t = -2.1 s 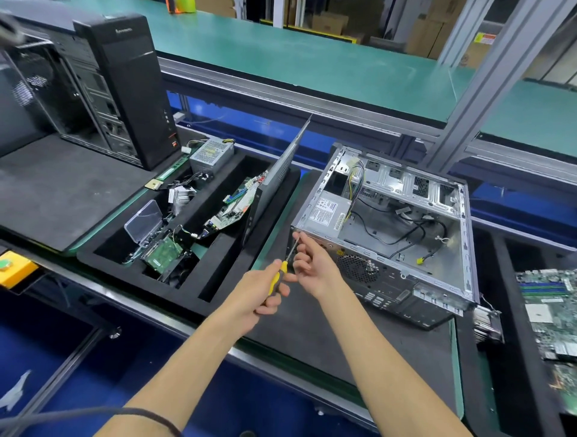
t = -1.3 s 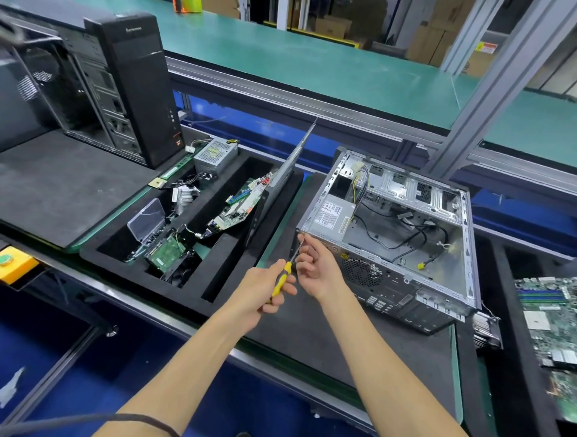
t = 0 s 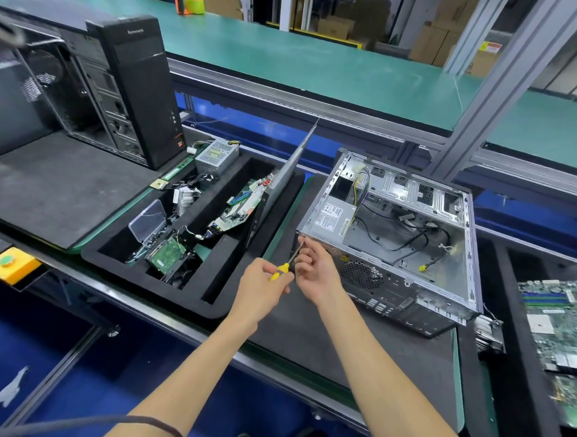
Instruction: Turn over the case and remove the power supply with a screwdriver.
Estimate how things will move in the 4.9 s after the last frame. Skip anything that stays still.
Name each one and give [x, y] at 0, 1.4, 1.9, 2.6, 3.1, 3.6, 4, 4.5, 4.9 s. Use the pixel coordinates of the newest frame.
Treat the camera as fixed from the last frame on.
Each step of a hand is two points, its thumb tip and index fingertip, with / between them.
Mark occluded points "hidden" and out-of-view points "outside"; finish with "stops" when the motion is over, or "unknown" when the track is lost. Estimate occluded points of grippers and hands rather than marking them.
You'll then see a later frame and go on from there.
yellow-handled screwdriver: [284, 268] [287, 265] [285, 267] [294, 296] [298, 283] [312, 282] [313, 280] [315, 281] [321, 285]
small silver screw: [303, 241] [304, 239] [303, 240] [305, 318] [313, 322] [313, 322] [313, 322] [313, 322] hidden
left hand: [291, 272]/[277, 274] [289, 267]/[281, 277] [285, 263]/[283, 278] [291, 295]/[292, 308] [300, 283]/[298, 296] [315, 282]/[312, 290] [316, 280]/[312, 289] [317, 284]/[305, 291] [319, 282]/[328, 296]
right hand: [301, 239]/[298, 241] [304, 240]/[296, 240] [302, 238]/[298, 242] [306, 321]/[305, 319] [335, 287]/[332, 287] [347, 237]/[343, 225] stops

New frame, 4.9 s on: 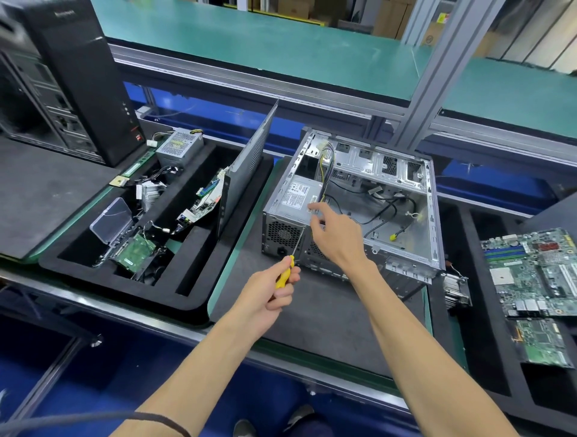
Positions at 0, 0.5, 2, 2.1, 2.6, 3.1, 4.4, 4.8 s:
left hand: [290, 259]/[300, 272] [293, 259]/[284, 282] [287, 257]/[300, 276] [298, 259]/[289, 276] [299, 259]/[291, 274] [298, 260]/[287, 274] [287, 259]/[299, 277] [288, 257]/[294, 272]

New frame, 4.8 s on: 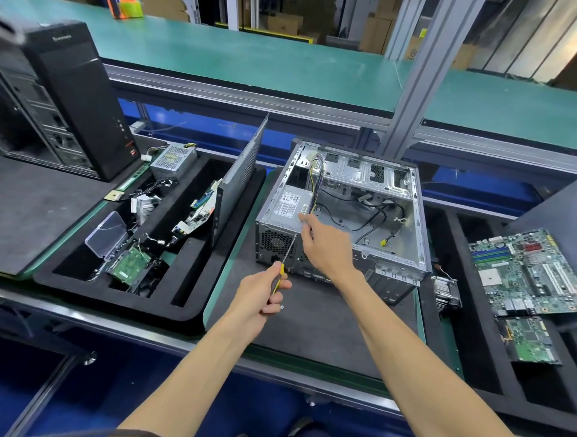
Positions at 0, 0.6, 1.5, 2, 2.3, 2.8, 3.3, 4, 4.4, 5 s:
left hand: [280, 264]/[286, 278] [282, 264]/[281, 278] [289, 269]/[281, 280] [289, 269]/[285, 281] [280, 262]/[287, 280] [281, 264]/[287, 279] [277, 264]/[290, 278] [292, 270]/[287, 283] [285, 261]/[288, 278] [288, 269]/[283, 278]

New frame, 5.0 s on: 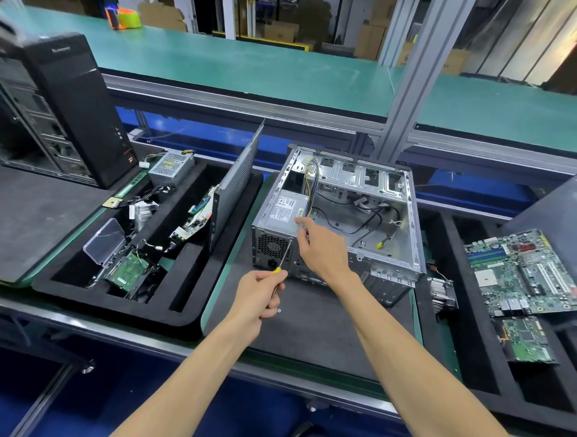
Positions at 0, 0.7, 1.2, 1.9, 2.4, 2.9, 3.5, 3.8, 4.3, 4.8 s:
yellow-handled screwdriver: [279, 268] [276, 270] [276, 271] [263, 293] [266, 291] [257, 288] [246, 281] stops
small silver screw: [291, 239] [291, 241] [291, 242] [286, 314] stops
left hand: [284, 272]/[279, 281] [278, 268]/[277, 278] [284, 272]/[280, 280] [267, 292]/[266, 303] [268, 288]/[269, 299] [260, 283]/[259, 295] [247, 280]/[245, 290] [244, 282]/[241, 292] stops
right hand: [303, 225]/[298, 217] [299, 256]/[286, 260] [291, 241]/[283, 243] [287, 316]/[281, 311] [288, 308]/[284, 306] [294, 258]/[288, 257] [275, 225]/[267, 216] [272, 225]/[266, 215] [277, 228]/[274, 217] [275, 239]/[274, 217]

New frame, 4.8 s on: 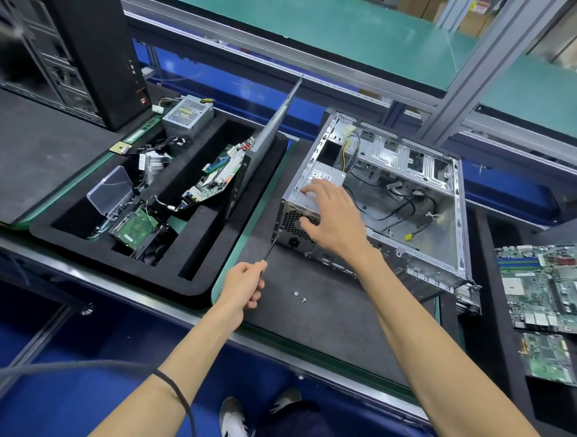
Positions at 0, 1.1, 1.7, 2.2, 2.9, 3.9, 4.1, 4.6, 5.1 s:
right hand: [305, 218]/[306, 192] [304, 218]/[306, 192] [305, 217]/[306, 192] [305, 217]/[307, 192] [286, 257]/[278, 257] [274, 244]/[271, 241] [275, 243]/[271, 241] stops

